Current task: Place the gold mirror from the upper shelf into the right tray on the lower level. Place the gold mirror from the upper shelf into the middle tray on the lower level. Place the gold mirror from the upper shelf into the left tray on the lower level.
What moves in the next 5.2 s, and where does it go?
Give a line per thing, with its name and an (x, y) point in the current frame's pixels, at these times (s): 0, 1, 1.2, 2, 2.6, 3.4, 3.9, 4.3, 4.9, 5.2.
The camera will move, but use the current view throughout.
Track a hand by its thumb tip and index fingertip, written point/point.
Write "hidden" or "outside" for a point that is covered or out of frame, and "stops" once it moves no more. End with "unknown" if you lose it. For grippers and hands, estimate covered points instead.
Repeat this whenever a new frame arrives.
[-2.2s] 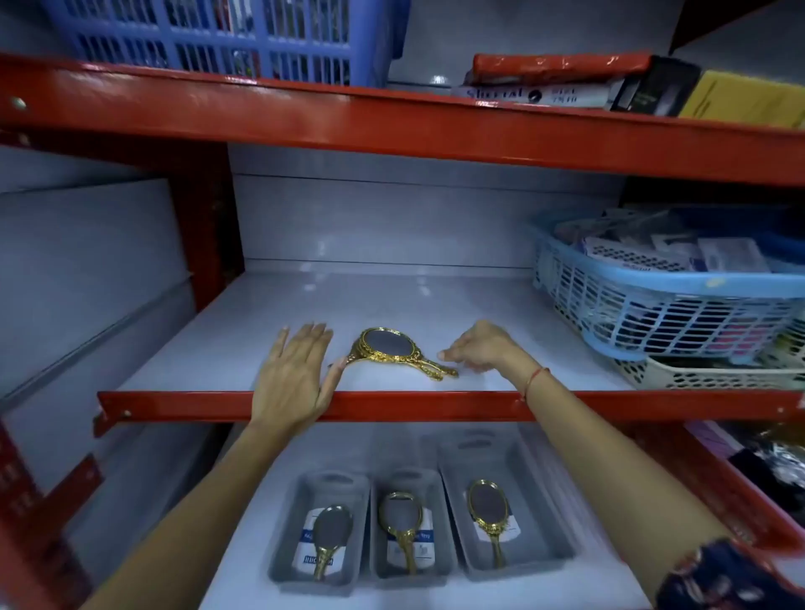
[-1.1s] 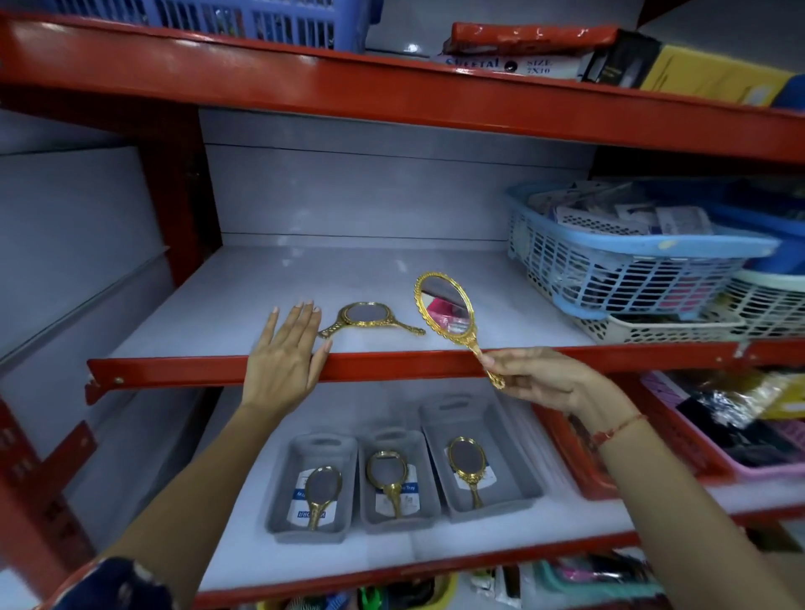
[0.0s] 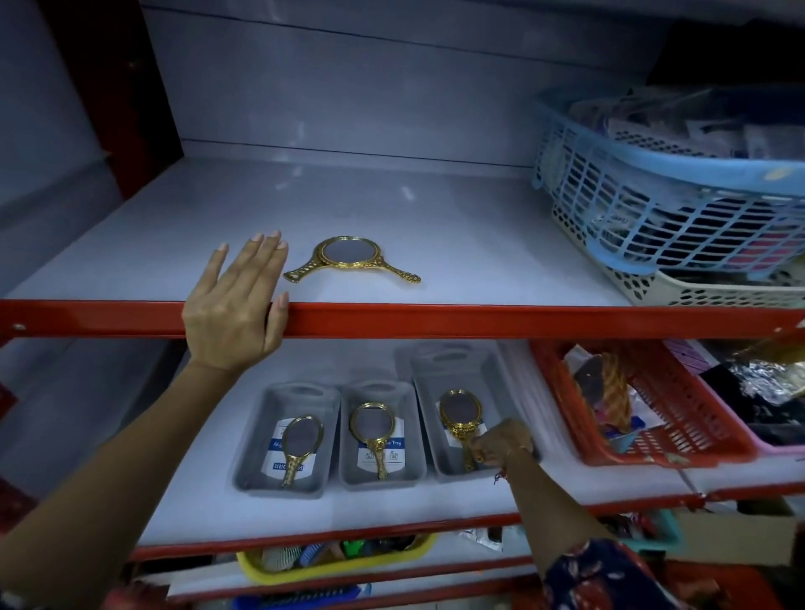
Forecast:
round gold hand mirror: (357, 255) (357, 255) (355, 253) (408, 310) (379, 414) (373, 435) stops
small gold hand mirror: (303, 269) (303, 269) (303, 269) (303, 269) (303, 269) (303, 269) (303, 269) (282, 254) (321, 238) (306, 285)
left hand: (278, 281)/(276, 237) (277, 280)/(273, 240) (276, 279)/(274, 238) (277, 284)/(277, 244) (275, 280)/(277, 238) (276, 279)/(278, 240) (221, 252)/(211, 226) (218, 266)/(226, 240) stops
right hand: (467, 443)/(485, 449) (385, 258)/(387, 251) (366, 266)/(393, 262) (426, 368)/(425, 355) (379, 446)/(384, 441) (402, 443)/(404, 438) (332, 265)/(331, 266) (287, 262)/(324, 268) (356, 272)/(357, 266) (355, 334)/(346, 320)

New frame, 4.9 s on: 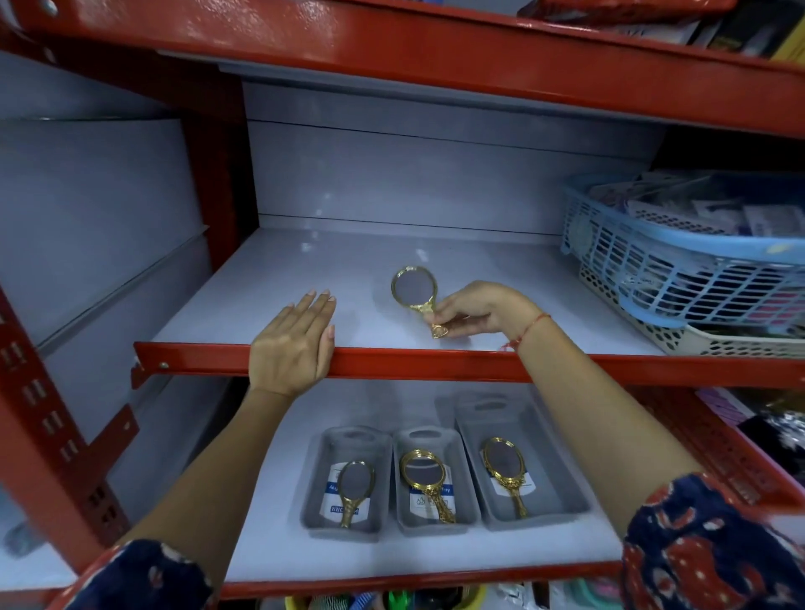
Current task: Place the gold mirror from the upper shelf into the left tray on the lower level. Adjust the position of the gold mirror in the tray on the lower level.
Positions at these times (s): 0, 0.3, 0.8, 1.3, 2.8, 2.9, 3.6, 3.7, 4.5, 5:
round gold hand mirror: (425, 477) (425, 477) (425, 477) (425, 477) (425, 477) (425, 477) (425, 477) (423, 477) (408, 484) (408, 484)
small gold hand mirror: (418, 296) (434, 332) (380, 445) (351, 480) (352, 485) stops
left hand: (326, 318)/(327, 297) (327, 318)/(327, 297) (325, 318)/(327, 296) (324, 319)/(330, 295) (334, 453)/(354, 492) (338, 444)/(354, 484) (422, 451)/(439, 489) (417, 449)/(436, 486) (447, 438)/(465, 456) (503, 458)/(532, 487)
right hand: (428, 323)/(428, 318) (443, 373)/(435, 361) (392, 478)/(386, 472) (358, 500)/(351, 494) (361, 493)/(354, 504) (362, 483)/(356, 495) (436, 478)/(437, 498) (436, 478)/(437, 497) (494, 445)/(492, 452) (526, 486)/(525, 493)

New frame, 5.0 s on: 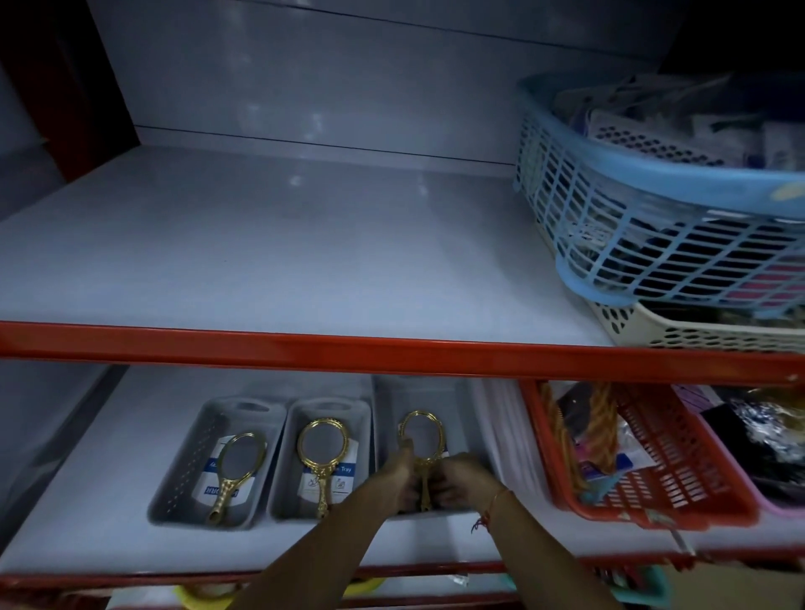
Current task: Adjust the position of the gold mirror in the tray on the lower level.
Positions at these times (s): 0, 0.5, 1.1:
small gray plastic tray: (323, 460) (323, 459) (324, 498)
large gray plastic tray: (433, 443) (434, 444) (435, 486)
left hand: (409, 441)/(437, 477) (341, 459)/(339, 478) (314, 573)/(353, 539)
right hand: (433, 474)/(427, 483) (407, 495)/(407, 513) (397, 559)/(402, 575)

